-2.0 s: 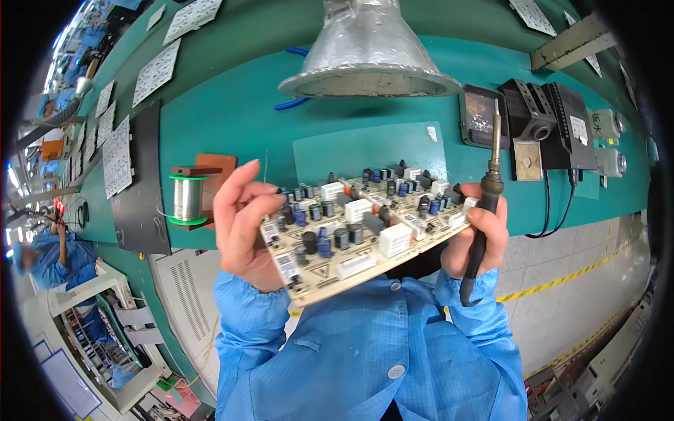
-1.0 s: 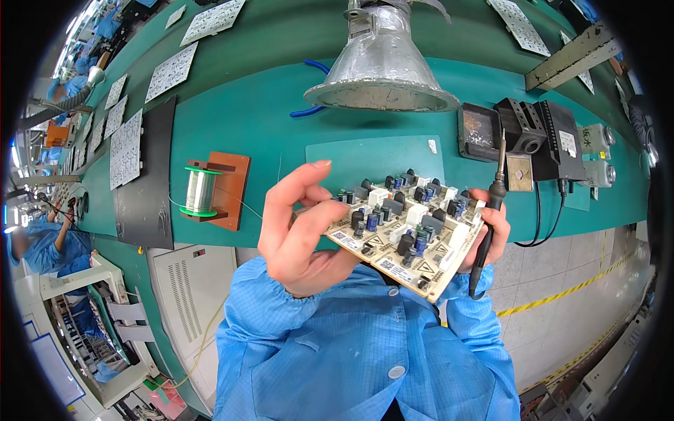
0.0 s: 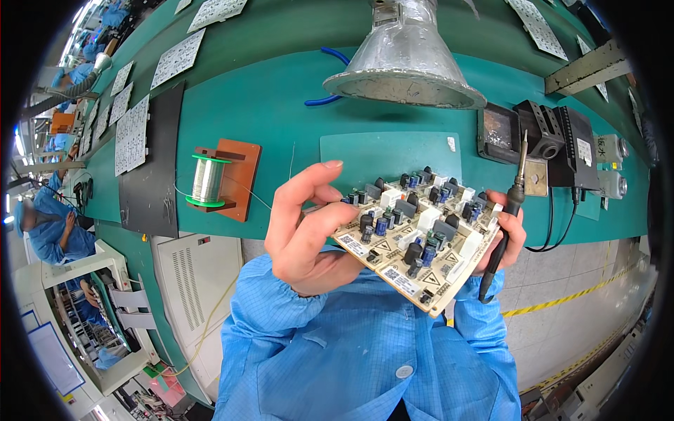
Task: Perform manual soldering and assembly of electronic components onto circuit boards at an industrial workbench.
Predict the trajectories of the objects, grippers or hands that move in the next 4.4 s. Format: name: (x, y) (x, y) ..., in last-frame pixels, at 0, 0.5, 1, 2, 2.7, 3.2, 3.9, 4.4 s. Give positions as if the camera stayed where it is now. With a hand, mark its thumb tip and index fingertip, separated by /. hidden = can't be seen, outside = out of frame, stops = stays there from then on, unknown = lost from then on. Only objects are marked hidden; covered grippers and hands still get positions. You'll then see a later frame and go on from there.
circuit board panel with components: (417, 234) (410, 231) (403, 204) (379, 198) (374, 196) (374, 196) (374, 196) (390, 200)
black-handled soldering iron: (513, 205) (513, 202) (504, 214) (455, 160) (450, 156) (456, 172) (427, 198) (461, 193)
thin silver solder wire: (258, 198) (258, 198) (258, 198) (269, 183) (278, 181) (280, 179) (285, 176) (275, 192)
left hand: (377, 218)/(351, 205) (373, 216)/(341, 200) (378, 189)/(355, 183) (372, 175)/(368, 175) (372, 174)/(368, 178) (368, 174)/(361, 179) (371, 168)/(365, 175) (380, 172)/(379, 170)
right hand: (493, 235)/(502, 210) (480, 217)/(501, 209) (477, 231)/(496, 217) (471, 154)/(461, 153) (464, 145)/(454, 148) (472, 165)/(464, 163) (439, 208)/(439, 195) (455, 233)/(467, 193)

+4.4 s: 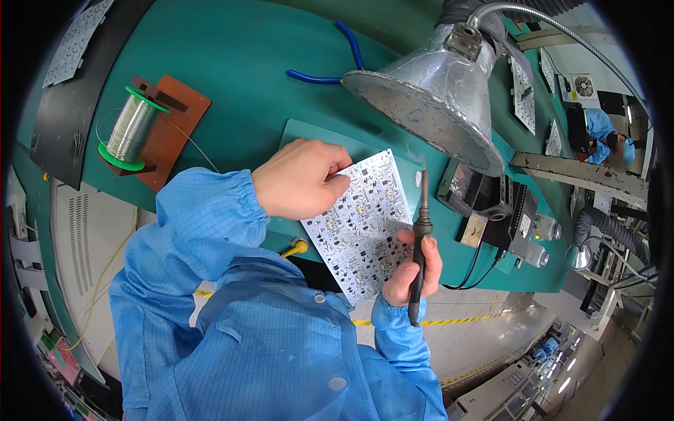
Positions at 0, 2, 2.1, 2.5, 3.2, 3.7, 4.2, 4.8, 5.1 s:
circuit board panel with components: (360, 225) hidden (359, 230) (360, 231) (360, 230) (360, 231) (365, 232) (431, 282) (428, 291)
black-handled soldering iron: (422, 234) (390, 249) (389, 249) (394, 256) (393, 256) (392, 251) (464, 254) (495, 294) (492, 302)
right hand: (407, 270)/(427, 235) (378, 276)/(390, 255) (377, 276)/(390, 255) (384, 278)/(396, 260) (394, 280)/(405, 253) (393, 275)/(402, 248) (451, 267)/(465, 249) (460, 293)/(472, 304) (460, 301)/(471, 311)

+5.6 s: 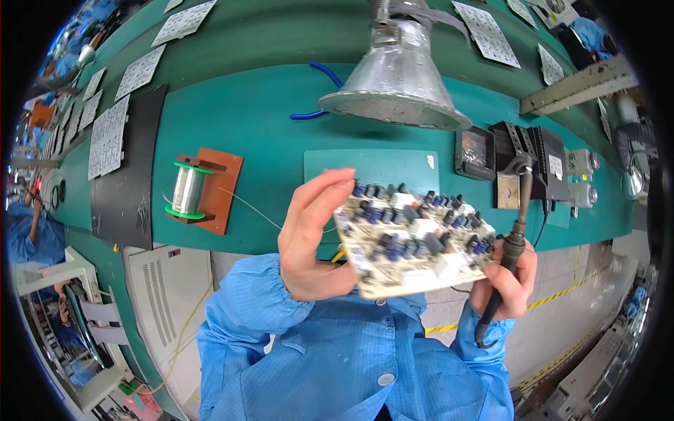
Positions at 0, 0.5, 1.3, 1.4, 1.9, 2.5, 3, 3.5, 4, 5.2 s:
circuit board panel with components: (413, 238) (405, 233) (391, 240) (389, 239) (358, 232) (348, 226) (370, 241) (370, 243) (327, 280) (242, 37)
black-handled soldering iron: (512, 250) (546, 237) (516, 226) (515, 226) (507, 228) (503, 229) (515, 239) (517, 246) (473, 234) (477, 225)
left hand: (375, 240)/(348, 184) (343, 203)/(327, 183) (333, 208)/(319, 174) (332, 204)/(320, 172) (308, 170)/(303, 145) (289, 154)/(304, 133) (301, 160)/(320, 142) (321, 178)/(310, 143) (232, 264)/(203, 232) (195, 51)/(181, 54)
right hand: (476, 265)/(487, 267) (503, 274)/(538, 255) (488, 265)/(502, 245) (485, 266)/(500, 244) (449, 250)/(497, 241) (438, 251)/(492, 241) (464, 274)/(504, 256) (504, 290)/(501, 260) (438, 279)/(473, 252) (456, 232)/(477, 216)

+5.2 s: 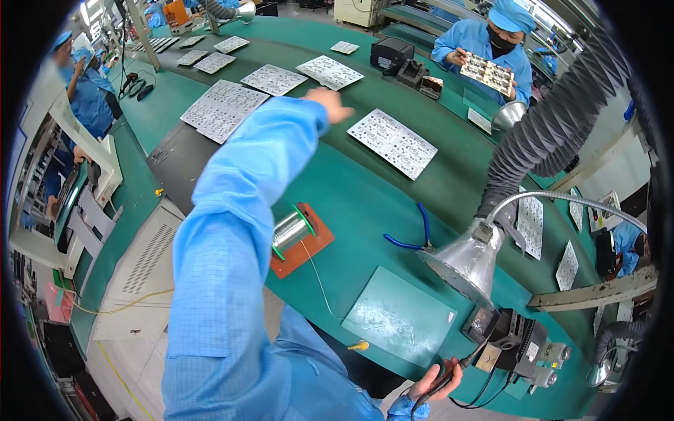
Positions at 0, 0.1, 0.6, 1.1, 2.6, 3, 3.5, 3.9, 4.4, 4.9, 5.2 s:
circuit board panel with components: (233, 114) (233, 114) (240, 122) (246, 126) (411, 322) (406, 323) stops
black-handled soldering iron: (455, 370) (457, 367) (452, 369) (457, 366) (473, 352) (478, 361) (414, 360) (429, 355) (452, 354) (457, 348) (454, 347)
thin silver solder wire: (325, 298) (325, 298) (325, 298) (325, 298) (325, 298) (330, 291) (343, 314) (323, 309) (322, 283) (328, 278) (326, 274)
left hand: (347, 116)/(332, 104) (294, 113)/(283, 103) (248, 143)/(239, 132) (247, 144)/(221, 123) (374, 316)/(362, 311) (347, 328)/(334, 336) (387, 373)/(392, 365) (356, 364)/(359, 361) (352, 316)/(352, 316) (359, 316)/(357, 315) (358, 306)/(356, 306)
right hand: (437, 369)/(459, 364) (438, 369)/(459, 364) (440, 367)/(460, 362) (442, 366)/(461, 360) (439, 350)/(479, 346) (442, 366)/(477, 362) (379, 379)/(412, 370) (401, 368)/(430, 358) (440, 371)/(457, 355) (431, 358)/(458, 348) (427, 357)/(454, 347)

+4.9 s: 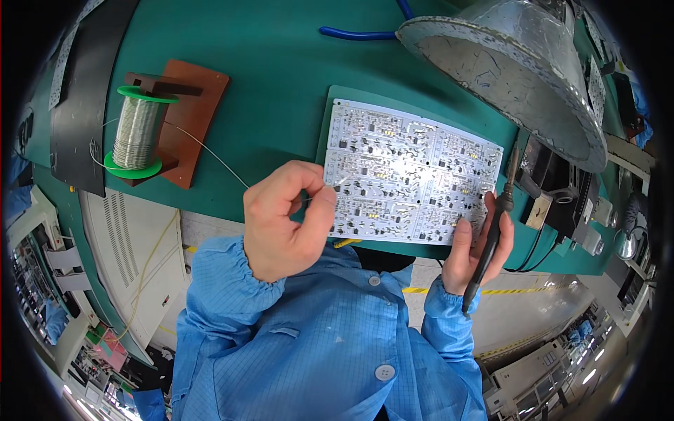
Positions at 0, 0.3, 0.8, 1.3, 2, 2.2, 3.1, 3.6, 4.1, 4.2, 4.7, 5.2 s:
black-handled soldering iron: (502, 208) (498, 207) (498, 208) (500, 208) (484, 247) (424, 267) (420, 263) (533, 236) (519, 240) (509, 249) (507, 238) (511, 223)
thin silver solder wire: (224, 165) (218, 161) (220, 159) (228, 161) (251, 174) (257, 175) (257, 181) (255, 169) (340, 190) (337, 192) (337, 178) (338, 178)
left hand: (325, 193)/(320, 194) (316, 177)/(312, 179) (313, 176)/(309, 179) (312, 166)/(315, 161) (333, 218)/(335, 211) (339, 220)/(339, 220) (340, 224)/(340, 221) (328, 207)/(330, 200) (406, 237)/(418, 233) (412, 236)/(422, 234) (424, 228)/(426, 234) (424, 227)/(422, 237)
right hand: (465, 226)/(504, 210) (459, 224)/(499, 209) (458, 226)/(500, 211) (463, 223)/(501, 208) (464, 287)/(485, 255) (423, 290)/(434, 273) (416, 284)/(431, 267) (526, 247)/(543, 220) (511, 271)/(522, 240) (512, 274)/(519, 247) (514, 254)/(514, 240) (528, 242)/(515, 222)

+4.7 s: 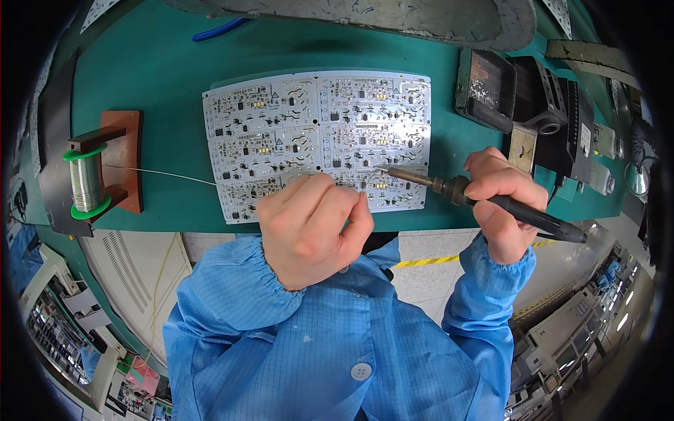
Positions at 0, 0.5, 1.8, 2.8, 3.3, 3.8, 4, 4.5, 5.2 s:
black-handled soldering iron: (465, 192) (467, 170) (513, 183) (492, 171) (505, 171) (494, 165) (501, 172) (547, 213) (536, 165)
thin silver solder wire: (190, 178) (190, 178) (176, 200) (149, 165) (138, 154) (139, 156) (140, 157) (145, 166) hidden
left hand: (351, 200)/(347, 207) (350, 199)/(343, 211) (282, 211)/(277, 207) (217, 161)/(215, 159) (188, 153)/(190, 142) (185, 150)/(187, 135) (184, 149)/(186, 131) (182, 155)/(186, 130) (186, 140)/(188, 120)
right hand: (481, 212)/(475, 192) (497, 192)/(474, 169) (516, 218)/(523, 182) (482, 197)/(500, 170) (487, 200)/(507, 169) (483, 187)/(498, 160) (494, 195)/(507, 167) (557, 231)/(556, 213) (542, 144)/(542, 128)

